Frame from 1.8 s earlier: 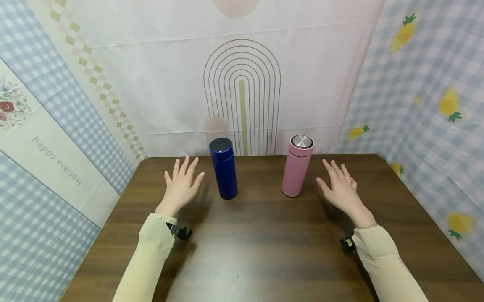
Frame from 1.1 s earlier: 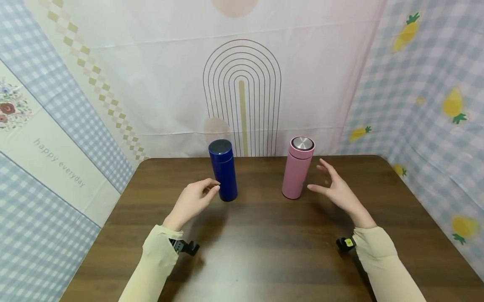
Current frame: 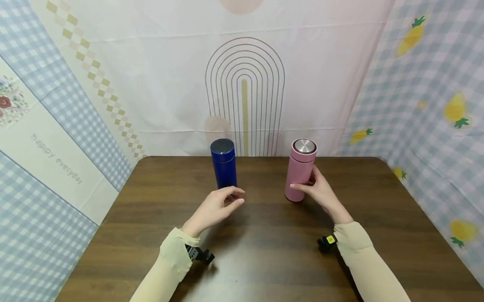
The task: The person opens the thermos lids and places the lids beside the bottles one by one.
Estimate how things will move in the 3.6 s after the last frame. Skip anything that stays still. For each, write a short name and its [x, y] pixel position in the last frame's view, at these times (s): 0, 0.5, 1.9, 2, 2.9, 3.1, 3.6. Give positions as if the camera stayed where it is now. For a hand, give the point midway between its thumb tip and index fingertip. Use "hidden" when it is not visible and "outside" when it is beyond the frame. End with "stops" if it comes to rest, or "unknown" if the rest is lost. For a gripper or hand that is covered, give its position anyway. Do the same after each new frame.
pink thermos bottle: [299, 177] [311, 161] [309, 180] [308, 182] [302, 199] [301, 201] [303, 210]
pink thermos lid with steel top: [303, 149] [318, 125] [285, 148] [284, 150] [274, 172] [271, 174] [272, 180]
left hand: [246, 197] [245, 196] [245, 197] [245, 192] [272, 176] [273, 176] [277, 180]
right hand: [298, 173] [310, 159] [305, 179] [305, 179] [299, 198] [298, 201] [299, 209]

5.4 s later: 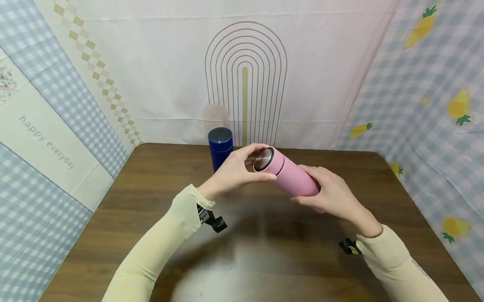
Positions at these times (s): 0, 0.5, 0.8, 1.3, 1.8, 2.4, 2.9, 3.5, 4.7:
pink thermos bottle: [298, 183] [300, 194] [300, 198] [296, 192] [299, 190] [297, 197] [297, 196] stops
pink thermos lid with steel top: [268, 162] [270, 169] [268, 169] [266, 164] [270, 166] [268, 178] [266, 169] [266, 170] [261, 172]
left hand: [274, 163] [272, 168] [271, 170] [270, 165] [276, 168] [275, 183] [275, 171] [272, 173] [268, 175]
right hand: [296, 183] [296, 195] [293, 199] [290, 194] [293, 191] [292, 200] [291, 196] stops

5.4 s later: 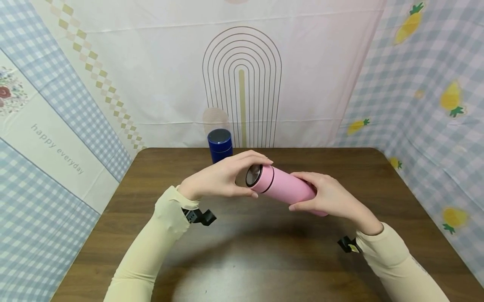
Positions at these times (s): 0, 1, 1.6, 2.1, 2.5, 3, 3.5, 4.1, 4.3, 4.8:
left hand: [266, 181] [266, 168] [264, 172] [263, 167] [265, 178] [265, 178] [265, 173] [264, 177] stops

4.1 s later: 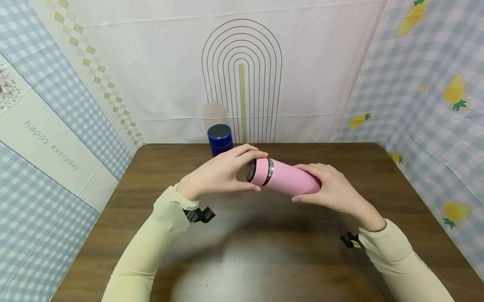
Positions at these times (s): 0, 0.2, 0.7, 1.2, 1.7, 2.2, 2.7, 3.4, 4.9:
pink thermos bottle: [293, 180] [294, 181] [293, 181] [293, 181] [292, 181] [292, 182] [292, 181] [292, 177] [304, 171]
pink thermos lid with steel top: [258, 171] [257, 171] [257, 170] [256, 172] [254, 173] [254, 171] [255, 169] [255, 166] [212, 171]
left hand: [265, 173] [265, 172] [261, 172] [263, 173] [261, 175] [261, 173] [262, 171] [259, 166] [218, 169]
right hand: [294, 184] [294, 184] [293, 185] [293, 186] [292, 185] [292, 185] [294, 184] [293, 181] [307, 173]

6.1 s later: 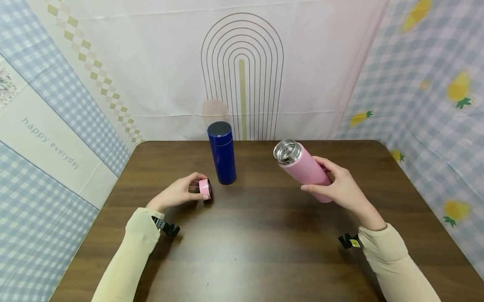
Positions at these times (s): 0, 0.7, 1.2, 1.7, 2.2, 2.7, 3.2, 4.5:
pink thermos bottle: [306, 170] [305, 171] [305, 171] [306, 171] [315, 167] [332, 153] [338, 155] [346, 153]
pink thermos lid with steel top: [205, 190] [198, 189] stops
left hand: [209, 188] [202, 187] [195, 189] stops
right hand: [307, 172] [307, 172] [307, 173] [308, 173] [315, 168] [331, 151] [338, 154] [346, 152]

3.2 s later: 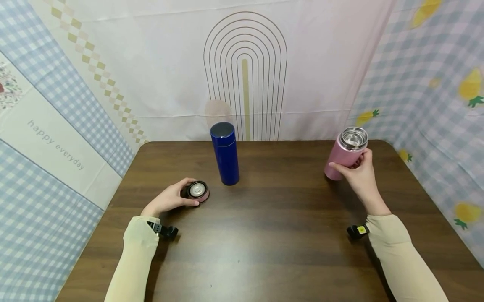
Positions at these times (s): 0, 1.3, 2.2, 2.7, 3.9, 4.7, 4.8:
pink thermos bottle: [344, 155] [352, 153] stops
left hand: [201, 192] [201, 192] [201, 191] [198, 186] [192, 169] stops
right hand: [344, 154] [352, 152] [356, 152] [385, 142] [240, 162] [226, 163] [225, 164]

